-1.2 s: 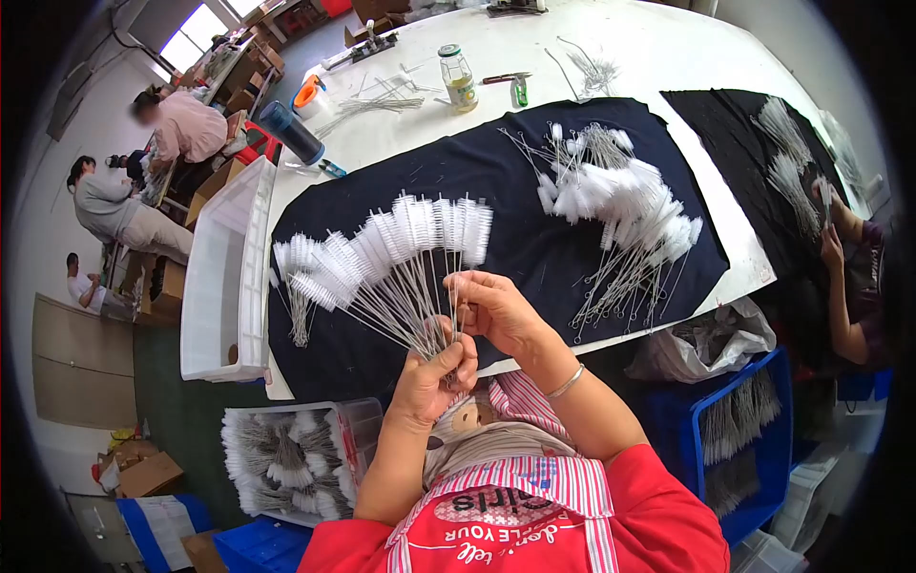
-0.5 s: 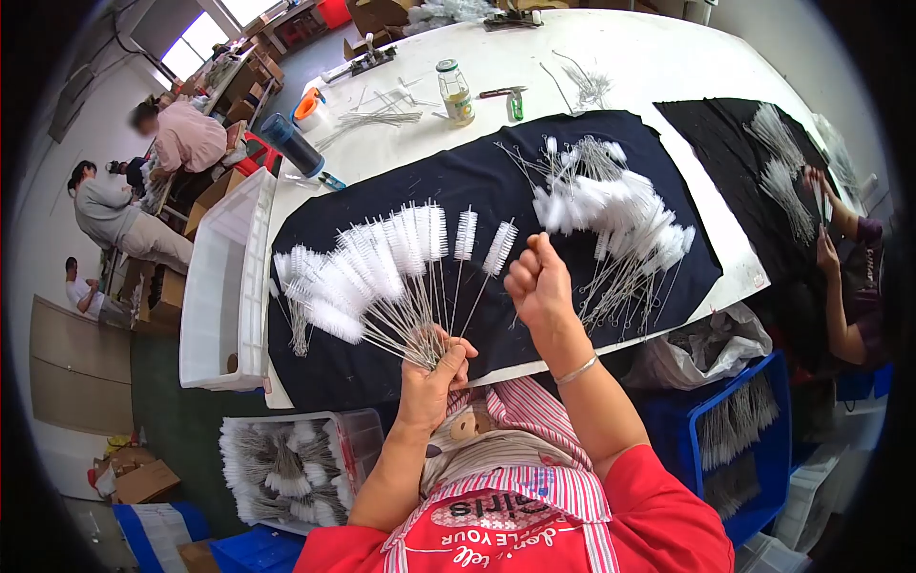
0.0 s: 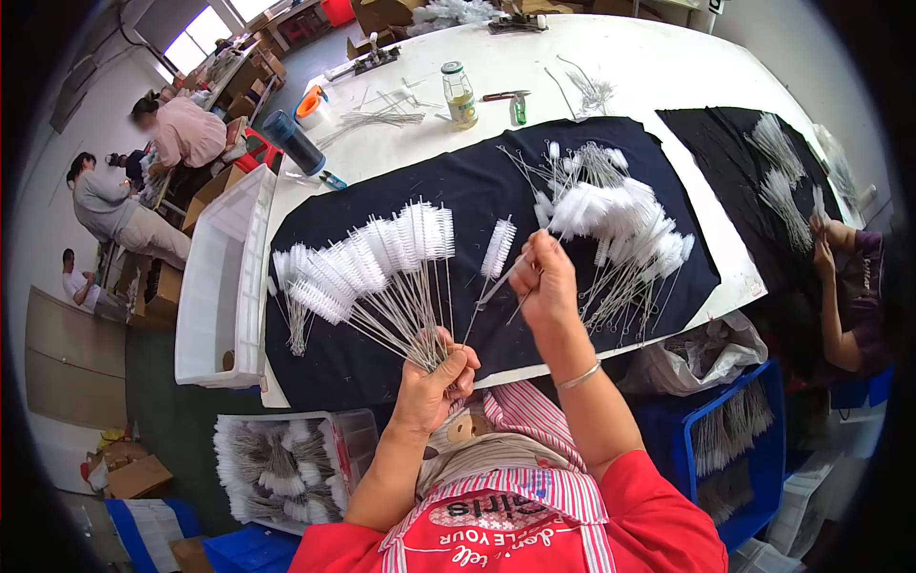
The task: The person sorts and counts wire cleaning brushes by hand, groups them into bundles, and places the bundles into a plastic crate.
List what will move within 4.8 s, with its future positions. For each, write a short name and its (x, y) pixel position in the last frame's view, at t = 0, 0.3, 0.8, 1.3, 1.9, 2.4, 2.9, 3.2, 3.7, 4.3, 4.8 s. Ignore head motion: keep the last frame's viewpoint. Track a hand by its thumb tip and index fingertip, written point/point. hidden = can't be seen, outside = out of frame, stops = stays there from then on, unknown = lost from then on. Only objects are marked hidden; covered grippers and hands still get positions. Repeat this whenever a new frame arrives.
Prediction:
fanned bunch of white wire brushes: (389, 284) (391, 282) (396, 283) (431, 279) (441, 275) (453, 273) (454, 273) (463, 272) (464, 278) (466, 299) (452, 294)
pair of white wire brushes: (501, 268) (490, 263) (548, 255) hidden hidden hidden hidden hidden hidden hidden hidden
left hand: (461, 354)/(449, 346) (457, 353)/(449, 340) (465, 347)/(454, 340) (482, 350)/(465, 328) (461, 325)/(454, 325) (480, 330)/(465, 331) (481, 333)/(463, 329) (482, 349)/(478, 346) (490, 347)/(481, 347) (490, 364)/(474, 337) (476, 349)/(458, 325)
right hand: (542, 228)/(536, 243) (488, 274)/(474, 288) (533, 253)/(525, 261) (452, 297)/(455, 296) (480, 290)/(486, 300) (506, 285)/(504, 304) (533, 273)/(492, 282) (484, 298)/(469, 297) (501, 285)/(485, 281) (468, 324)/(470, 283) (474, 319)/(498, 281)

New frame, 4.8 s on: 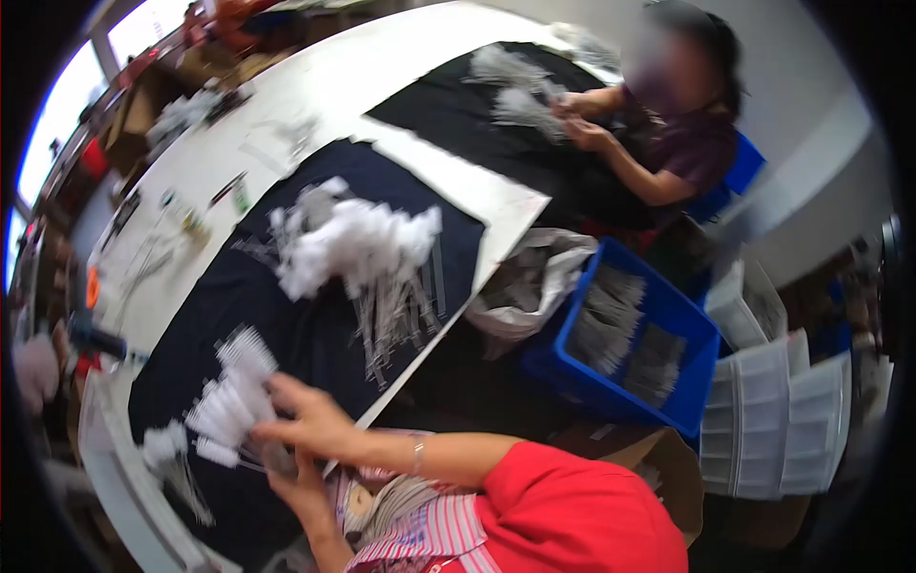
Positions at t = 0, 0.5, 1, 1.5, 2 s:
fanned bunch of white wire brushes: (243, 413) (249, 394) (365, 263) (368, 254) (364, 241)
small bunch of white wire brushes: hidden (483, 279) (453, 243) (418, 241) hidden
left hand: (296, 441)/(273, 430) (299, 415)/(301, 417) (377, 304)/(369, 295) (385, 290)/(379, 277) (391, 267)/(393, 263)
right hand: (263, 425)/(266, 379) (466, 268)/(456, 269) (435, 248)/(425, 258) (404, 254)/(393, 270) (389, 267)/(377, 272)

